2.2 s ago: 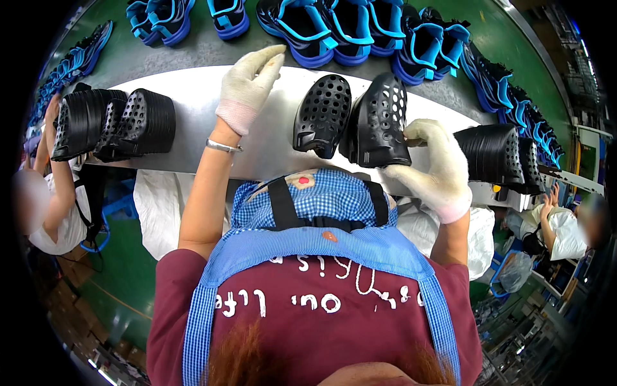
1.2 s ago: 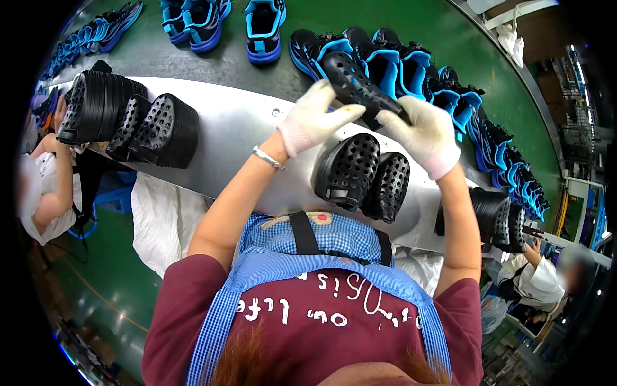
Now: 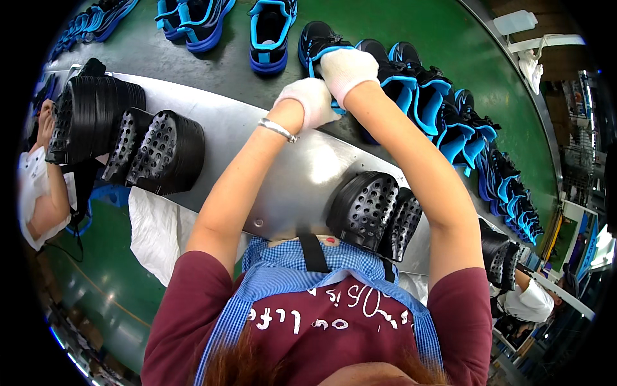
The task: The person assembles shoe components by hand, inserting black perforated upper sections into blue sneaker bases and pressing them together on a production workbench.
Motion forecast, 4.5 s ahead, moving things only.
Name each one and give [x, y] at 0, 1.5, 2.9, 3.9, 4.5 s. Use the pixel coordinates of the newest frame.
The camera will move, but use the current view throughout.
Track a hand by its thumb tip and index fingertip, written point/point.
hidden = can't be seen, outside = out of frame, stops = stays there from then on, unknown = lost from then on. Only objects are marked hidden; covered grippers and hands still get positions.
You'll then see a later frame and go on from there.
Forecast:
black perforated shoe insert: [368, 208] [368, 208] [368, 158] hidden hidden
black and blue sneaker: [323, 58] hidden [274, 38] stops
black and blue sneaker: [390, 82] [390, 82] [390, 82] [341, 58] [328, 54]
left hand: [337, 116]/[324, 105] [313, 111]/[315, 81] [361, 99]/[374, 104] [358, 113]/[354, 100] [348, 116]/[337, 104]
right hand: [336, 80]/[333, 76] [363, 243]/[386, 221] [366, 201]/[386, 200] [354, 84]/[361, 84] [351, 75]/[345, 72]

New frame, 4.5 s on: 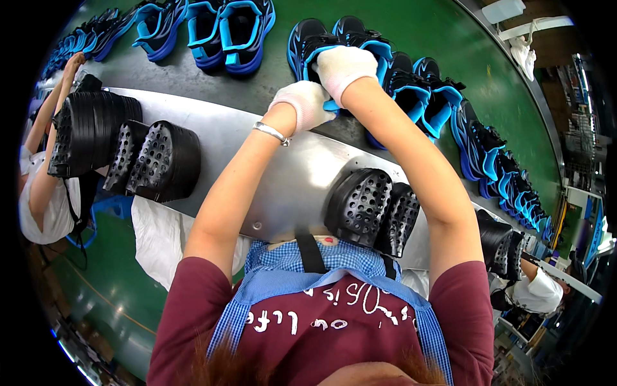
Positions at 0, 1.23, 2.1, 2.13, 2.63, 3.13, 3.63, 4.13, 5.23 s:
black perforated shoe insert: [400, 218] [400, 218] [424, 246] [419, 246] [371, 171] [375, 117] [352, 61] hidden hidden
black and blue sneaker: [313, 58] [225, 26] stops
black and blue sneaker: [364, 44] [364, 44] [364, 44] [364, 44] [364, 44] [364, 44] [323, 42] [314, 40] [301, 31]
left hand: [334, 117]/[323, 106] [332, 120]/[339, 98] [382, 180]/[383, 143] [387, 190]/[392, 152] [377, 175]/[378, 143] [354, 114]/[352, 101] [343, 88]/[343, 74] [335, 96]/[326, 86] [319, 59]/[298, 55]
right hand: [333, 76]/[328, 74] [424, 167]/[432, 155] [400, 273]/[434, 241] [397, 273]/[430, 240] [371, 221]/[390, 198] [379, 147]/[393, 154] [363, 59]/[382, 72] [320, 53]/[329, 51] [364, 250]/[381, 216]

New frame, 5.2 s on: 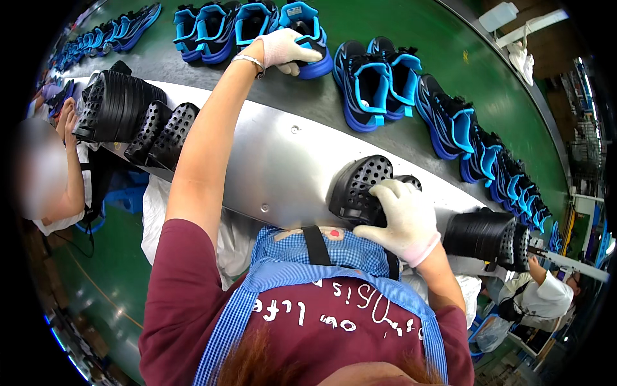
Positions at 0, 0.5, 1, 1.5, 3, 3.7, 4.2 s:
black perforated shoe insert: [364, 187] [364, 187] [353, 167] [340, 140] hidden hidden hidden
black and blue sneaker: [306, 39] [251, 35] stops
black and blue sneaker: [362, 85] [362, 85] [362, 85] [362, 85] [328, 68] [322, 67] [323, 72]
left hand: [321, 61]/[304, 61] [307, 88]/[306, 68] [361, 126]/[383, 127] [340, 104]/[348, 91] [349, 115]/[339, 106] [344, 109]/[333, 108] [308, 67]/[294, 55]
right hand: [362, 226]/[377, 192] [364, 223]/[384, 206] [367, 223]/[386, 184] [352, 188]/[371, 183] [343, 87]/[342, 86] [330, 71]/[335, 73] [333, 63]/[349, 59]

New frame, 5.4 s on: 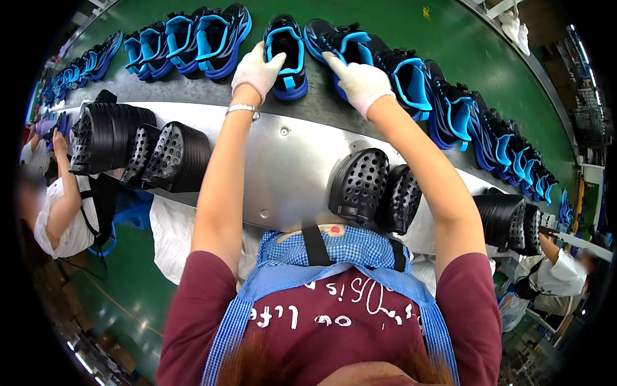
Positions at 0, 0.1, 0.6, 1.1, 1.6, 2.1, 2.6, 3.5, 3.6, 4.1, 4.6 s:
black perforated shoe insert: [403, 198] [403, 198] [403, 198] [403, 198] [403, 198] [411, 202] [394, 177] [389, 101] [389, 105] [393, 94] hidden
black and blue sneaker: [285, 56] [284, 56] [267, 54] stops
black and blue sneaker: [342, 50] [359, 55] [418, 117] [418, 117] [418, 117] [418, 117] [418, 117] [418, 117] [418, 117] [418, 117] [361, 53]
left hand: [284, 55]/[267, 47] [276, 60]/[258, 50] [313, 92]/[308, 74] [358, 144]/[359, 131] [367, 171]/[366, 159] [367, 169]/[365, 155] [404, 182]/[415, 166] [396, 109]/[403, 105] [396, 111]/[404, 108] [386, 100]/[381, 105] [372, 102]/[371, 89]
right hand: [345, 81]/[330, 52] [363, 83]/[352, 55] [403, 166]/[409, 159] [393, 227]/[409, 212] [400, 224]/[418, 211] [403, 232]/[425, 208] [401, 234]/[425, 192] [395, 141]/[416, 133] [394, 137]/[416, 135] [405, 104]/[419, 116] [365, 65]/[377, 72]

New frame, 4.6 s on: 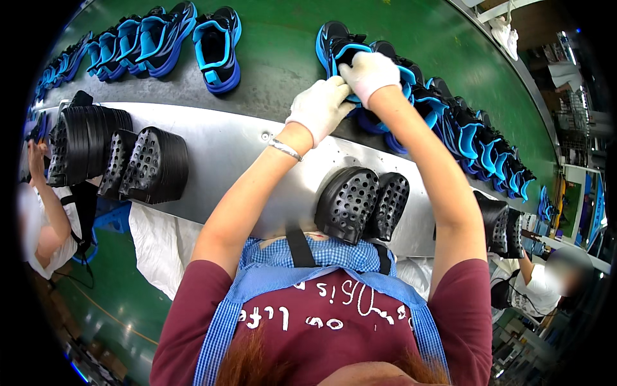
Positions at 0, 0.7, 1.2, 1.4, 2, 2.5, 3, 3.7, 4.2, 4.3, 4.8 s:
black perforated shoe insert: [350, 204] [350, 204] [350, 204] [350, 204] [350, 204] [350, 204] [350, 204] [338, 181] [332, 151] [334, 144] [381, 98]
black and blue sneaker: [340, 56] [331, 56] [328, 57] [324, 64] [278, 51] [272, 50] [272, 52] [261, 49] stops
black and blue sneaker: [396, 71] [396, 71] [396, 71] [396, 71] [396, 71] [396, 71] [396, 71] [396, 71] [396, 71] [396, 71] [358, 58]
left hand: [350, 105]/[349, 91] [343, 112]/[328, 105] [339, 108]/[322, 101] [330, 101]/[307, 96] [261, 47]/[242, 34] [263, 52]/[249, 46] [275, 48]/[249, 52] [344, 130]/[365, 131] [345, 138]/[348, 120] [345, 126]/[351, 114] [367, 105]/[366, 92]
right hand: [344, 67]/[357, 74] [338, 70]/[342, 72] [333, 61]/[340, 67] [354, 107]/[361, 106] [354, 235]/[372, 210] [354, 236]/[374, 207] [358, 239]/[378, 210] [367, 260]/[395, 217] [352, 216]/[364, 192] [357, 206]/[369, 188] [402, 130]/[418, 131]

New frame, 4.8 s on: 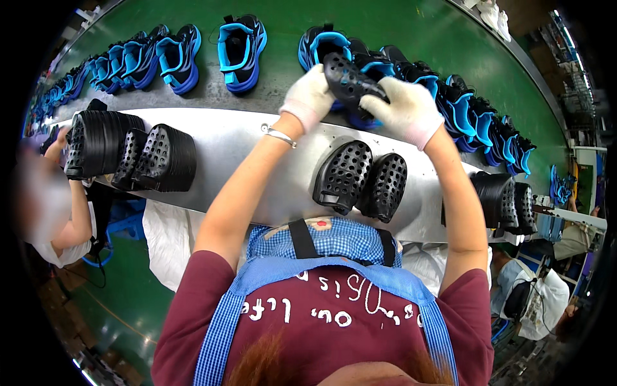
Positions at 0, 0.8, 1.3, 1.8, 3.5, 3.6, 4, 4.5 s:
black perforated shoe insert: [386, 186] [386, 186] [386, 186] [386, 186] [354, 138] [354, 137] [355, 126] [351, 91]
black and blue sneaker: [323, 50] [311, 61] [303, 59] [302, 59] [248, 57] stops
black and blue sneaker: [371, 66] [371, 66] [371, 66] [371, 66] [371, 66] [371, 66] [371, 66] [318, 68]
left hand: [339, 90]/[338, 79] [340, 107]/[329, 100] [333, 108]/[323, 103] [318, 92]/[306, 91] [364, 142]/[375, 128] [363, 143]/[371, 125] [354, 124]/[361, 123] [340, 120]/[338, 92]
right hand: [365, 101]/[385, 102] [329, 77]/[331, 77] [326, 74]/[324, 74] [321, 64]/[330, 61] [365, 197]/[380, 171] [364, 193]/[378, 168] [363, 159]/[379, 160] [360, 87]/[383, 99]

